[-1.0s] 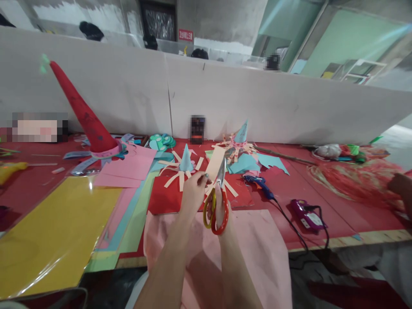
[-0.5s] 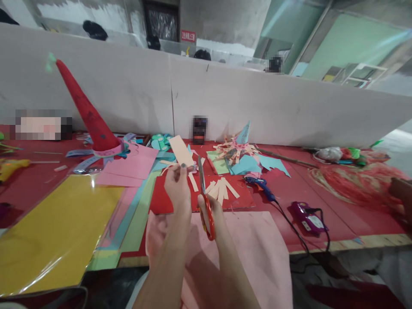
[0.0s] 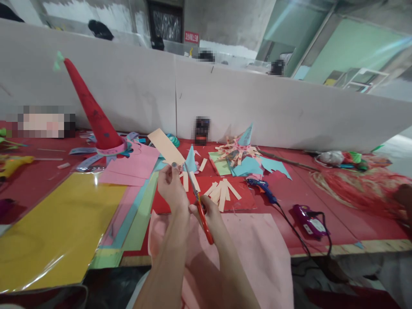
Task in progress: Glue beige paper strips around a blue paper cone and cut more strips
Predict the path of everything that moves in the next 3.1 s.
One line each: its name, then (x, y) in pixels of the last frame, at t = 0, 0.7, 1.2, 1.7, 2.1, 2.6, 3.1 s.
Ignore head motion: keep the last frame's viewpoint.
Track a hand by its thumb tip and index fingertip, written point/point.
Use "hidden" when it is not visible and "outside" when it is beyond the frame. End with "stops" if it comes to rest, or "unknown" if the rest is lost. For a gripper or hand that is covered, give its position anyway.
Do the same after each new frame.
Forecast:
red and yellow handled scissors: (199, 204) (206, 199) stops
wide beige paper piece: (166, 148) (197, 149) (203, 150) stops
left hand: (175, 164)/(174, 164) (197, 164)/(195, 165) (200, 165)/(198, 167) (200, 166)/(198, 167) (197, 167)/(199, 167) stops
right hand: (191, 206)/(199, 210) (198, 199)/(203, 207) (201, 196)/(202, 206) (201, 196)/(202, 207) (199, 197)/(205, 208) stops

